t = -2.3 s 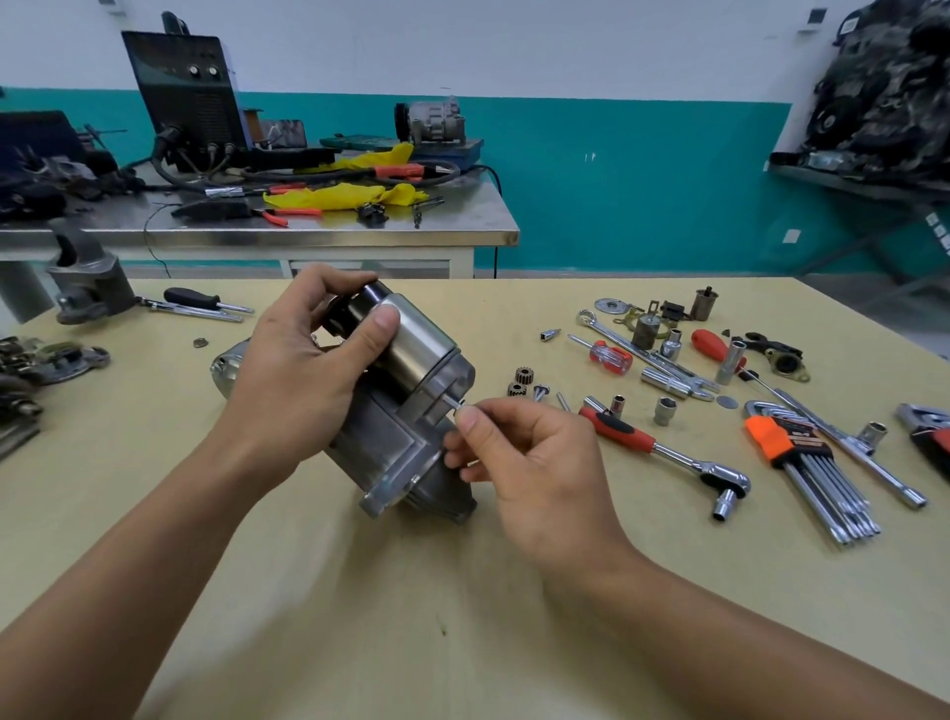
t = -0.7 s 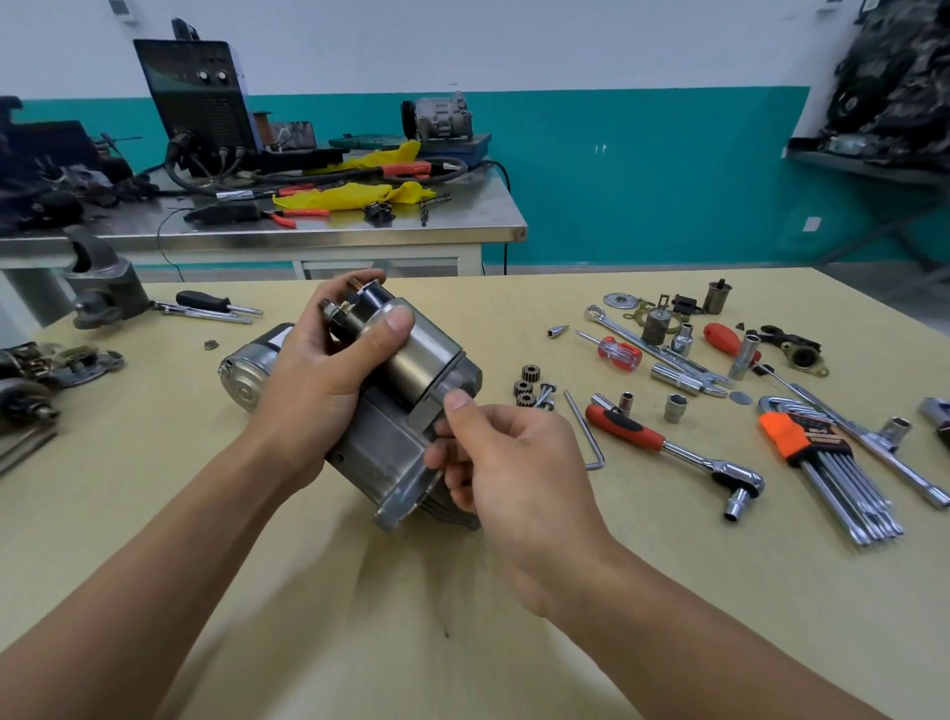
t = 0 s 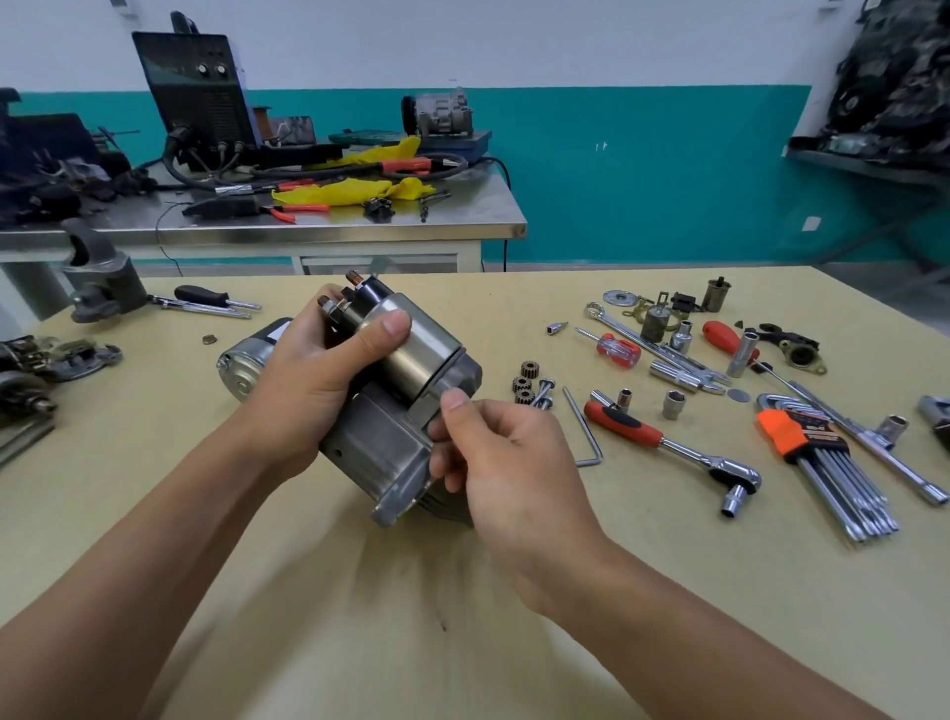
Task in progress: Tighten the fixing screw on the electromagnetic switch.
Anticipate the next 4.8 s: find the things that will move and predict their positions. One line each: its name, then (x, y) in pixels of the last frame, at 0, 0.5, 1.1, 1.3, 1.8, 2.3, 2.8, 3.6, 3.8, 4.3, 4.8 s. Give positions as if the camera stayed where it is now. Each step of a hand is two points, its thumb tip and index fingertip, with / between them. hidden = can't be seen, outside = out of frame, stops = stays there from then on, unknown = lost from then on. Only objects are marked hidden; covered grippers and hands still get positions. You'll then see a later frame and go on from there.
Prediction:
left hand: (404, 319)/(387, 309) (387, 331)/(384, 309) (406, 314)/(384, 306) (408, 320)/(392, 294) (404, 324)/(394, 283) (410, 310)/(397, 278) (408, 281)/(409, 285) (388, 318)/(395, 302) (431, 303)/(404, 299) (417, 338)/(399, 274) (417, 341)/(398, 268)
right hand: (446, 385)/(423, 450) (455, 371)/(435, 451) (459, 366)/(438, 428) (460, 367)/(437, 424) (450, 383)/(432, 431) (449, 388)/(426, 439) (444, 395)/(421, 458) (448, 389)/(415, 448) (445, 390)/(416, 451) (445, 390)/(415, 447) (443, 399)/(422, 445)

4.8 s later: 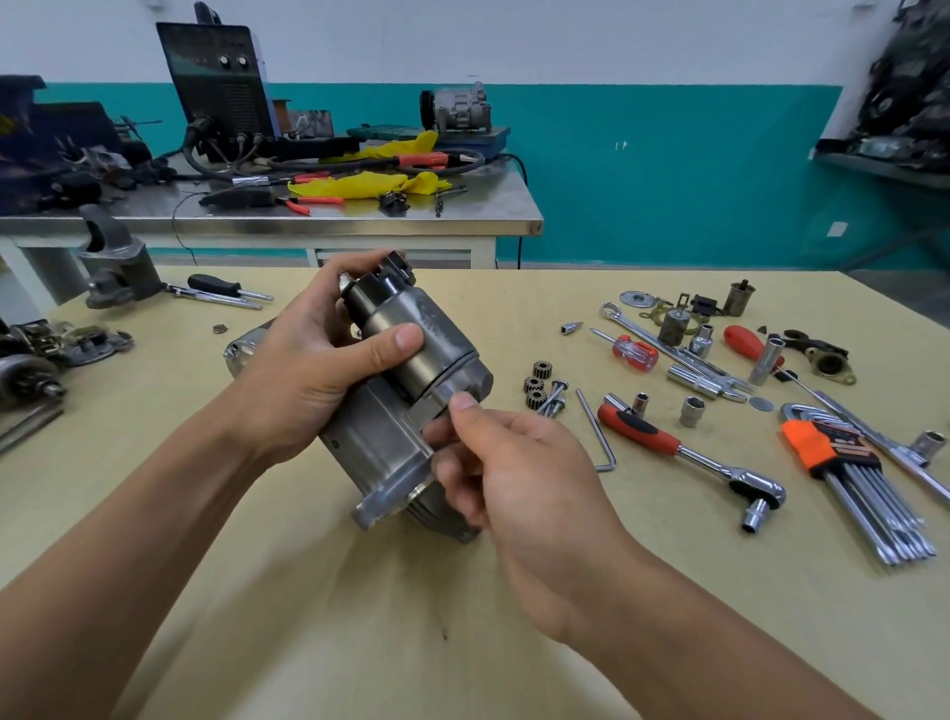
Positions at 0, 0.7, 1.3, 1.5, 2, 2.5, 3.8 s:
grey starter motor housing with solenoid: (396, 404) (400, 403) (398, 405) (398, 407) (400, 407) (403, 405) (390, 432)
short silver screw: hidden (457, 410) hidden hidden hidden hidden (389, 388)
left hand: (426, 335)/(409, 259) (418, 334)/(401, 261) (412, 334)/(394, 259) (413, 334)/(394, 255) (414, 334)/(400, 275) (414, 333)/(404, 291) (368, 319)/(397, 341)
right hand: (452, 397)/(428, 445) (456, 392)/(443, 429) (439, 390)/(434, 436) (448, 385)/(434, 429) (456, 386)/(437, 434) (451, 372)/(424, 447) (478, 367)/(482, 403)

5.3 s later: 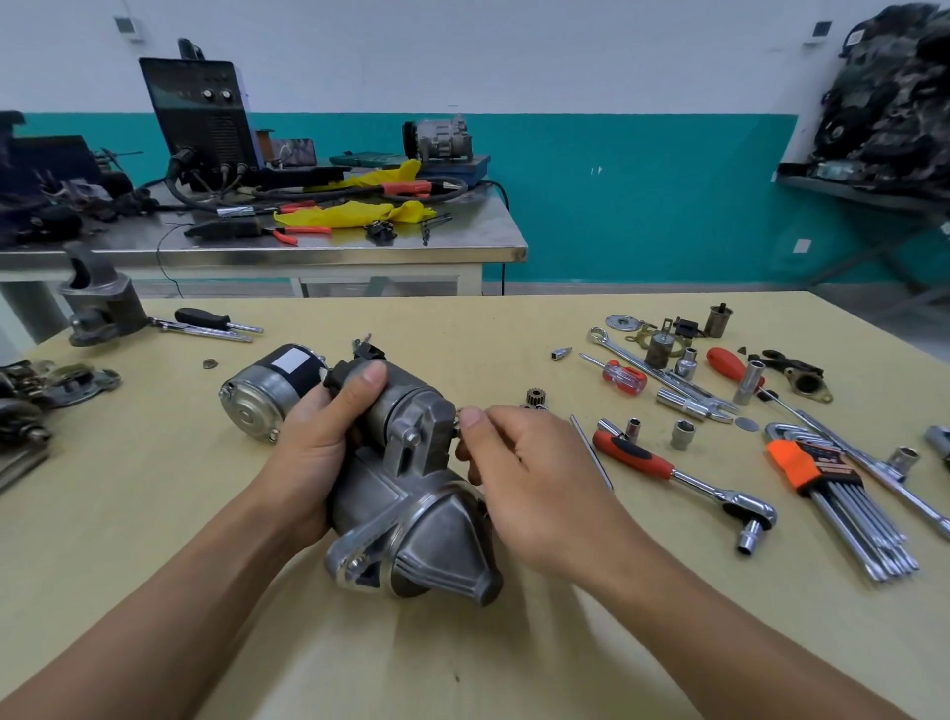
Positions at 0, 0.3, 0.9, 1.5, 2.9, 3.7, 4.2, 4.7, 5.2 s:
grey starter motor housing with solenoid: (402, 485) (404, 484) (402, 486) (408, 483) (413, 485) (416, 484) (425, 477) (478, 498) (478, 498)
red-handled ratchet wrench: (680, 477) (680, 477) (680, 477) (680, 477) (680, 477) (680, 477) (680, 477) (693, 485) (803, 346)
chrome socket: (750, 537) (750, 537) (750, 537) (750, 537) (750, 537) (750, 537) (750, 546) (750, 555) (719, 466)
short silver screw: (410, 436) (413, 433) (410, 440) (417, 433) (420, 435) (428, 431) (442, 427) (436, 426) (431, 424)
short silver screw: (456, 429) (459, 429) (459, 430) (464, 427) (467, 421) (476, 423) (474, 417) hidden hidden
left hand: (388, 370)/(412, 392) (388, 370)/(411, 391) (381, 371)/(415, 394) (383, 366)/(419, 390) (391, 369)/(418, 392) (393, 369)/(418, 389) (374, 350)/(403, 373) (484, 347)/(464, 322) (712, 405)/(692, 397)
right hand: (461, 404)/(474, 470) (460, 426)/(461, 439) (455, 424)/(458, 449) (463, 421)/(481, 452) (472, 441)/(481, 452) (479, 423)/(475, 427) (581, 384)/(597, 376) (728, 496)/(722, 496) (736, 331)/(719, 354)

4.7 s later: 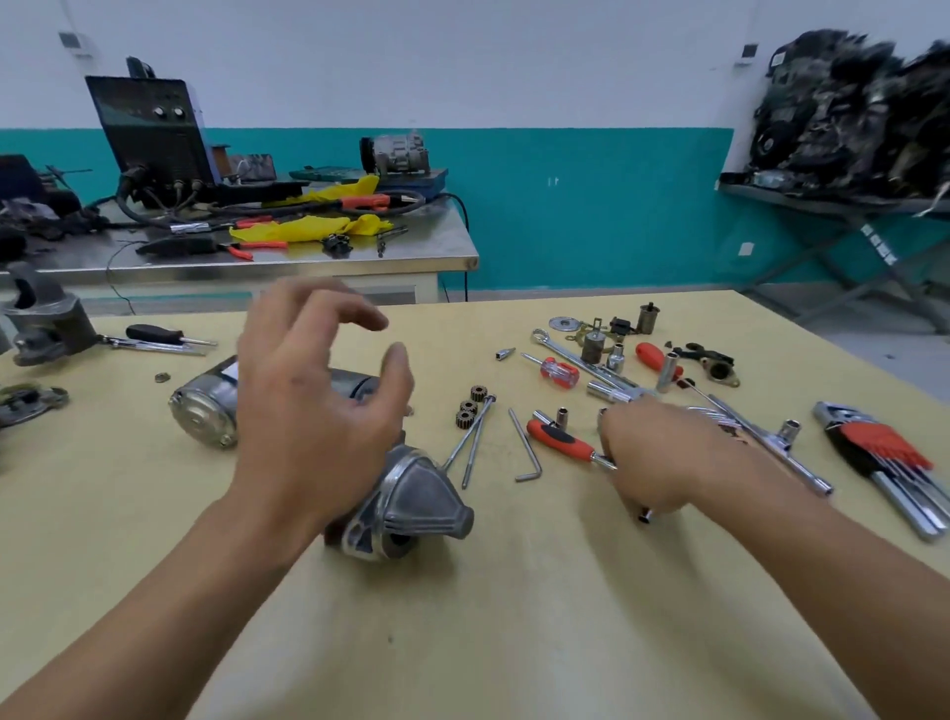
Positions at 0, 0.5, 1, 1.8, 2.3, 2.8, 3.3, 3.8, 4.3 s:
red-handled ratchet wrench: (598, 459) (673, 333) (677, 336) (688, 338) (728, 330) (715, 333) (727, 338) (741, 336) (723, 343)
chrome socket: (646, 515) (625, 440) (608, 381) (609, 380) (551, 425) stops
small chrome socket: (561, 419) (561, 419) (561, 419) (561, 419) (561, 419) (561, 419) (581, 397) (621, 365) (618, 370)
left hand: (400, 344)/(381, 323) (613, 389)/(601, 384) (602, 382)/(593, 390) (608, 380)/(606, 381) (584, 365)/(574, 368) (573, 397)/(575, 377) (594, 373)/(588, 381) (607, 362)/(612, 371) (605, 363)/(607, 382)
right hand: (636, 469)/(629, 469) (633, 325)/(619, 344) (636, 339)/(621, 347) (647, 335)/(628, 343) (681, 328)/(668, 322) (669, 327)/(657, 329) (664, 330)/(660, 333) (669, 328)/(667, 330) (655, 336)/(646, 338)

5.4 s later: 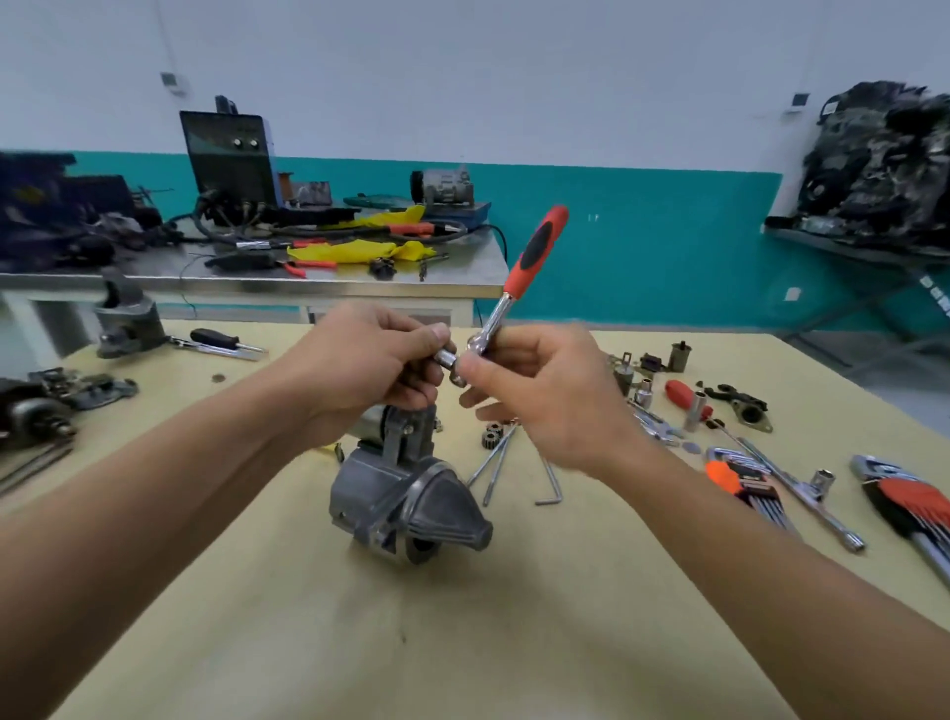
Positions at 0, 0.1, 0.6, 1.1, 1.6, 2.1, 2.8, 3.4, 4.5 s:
grey starter motor housing with solenoid: (398, 482) (398, 482) (411, 487) (429, 493) (431, 493) (434, 493) (441, 482) stops
red-handled ratchet wrench: (506, 301) (438, 364) (470, 367) (471, 374) (471, 363) (478, 405) (483, 364) (483, 370) (504, 411)
small chrome socket: (445, 359) (443, 373) (433, 437) (438, 426) (439, 424) (439, 418) (451, 418) (443, 410) (446, 412)
left hand: (445, 333)/(455, 361) (441, 346)/(450, 370) (425, 464)/(434, 388) (458, 440)/(459, 391) (464, 434)/(454, 402) (462, 429)/(456, 408) (474, 428)/(466, 392) (477, 420)/(460, 402) (477, 421)/(454, 410)
right hand: (459, 363)/(454, 357) (451, 394)/(438, 362) (465, 433)/(448, 425) (460, 404)/(453, 431) (457, 413)/(450, 426) (465, 432)/(451, 430) (461, 391)/(464, 431) (464, 414)/(458, 415) (468, 442)/(477, 437)

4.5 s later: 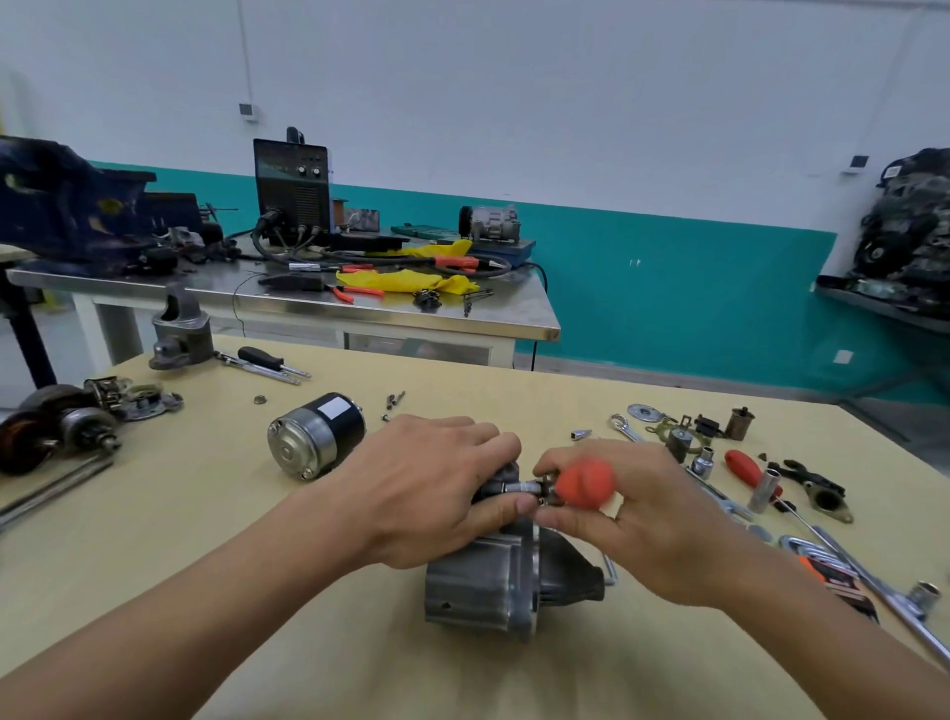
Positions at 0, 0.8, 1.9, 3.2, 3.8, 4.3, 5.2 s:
grey starter motor housing with solenoid: (491, 555) (491, 561) (506, 552) (535, 559) (538, 553) stops
red-handled ratchet wrench: (573, 485) (554, 459) (585, 476) (582, 425) (580, 424) (587, 434) (591, 430)
small chrome socket: (520, 488) (521, 494) (523, 519) (557, 508) (562, 508) (566, 507) hidden
left hand: (541, 492)/(510, 471) (549, 515)/(501, 471) (550, 546)/(503, 479) (541, 577)/(519, 497) (546, 578)/(531, 492) (541, 583)/(524, 505) (546, 581)/(524, 509)
right hand: (531, 517)/(540, 511) (530, 507)/(547, 517) (520, 457)/(548, 534) (538, 455)/(558, 500) (568, 468)/(562, 520) (565, 466)/(581, 534) (560, 494)/(559, 514)

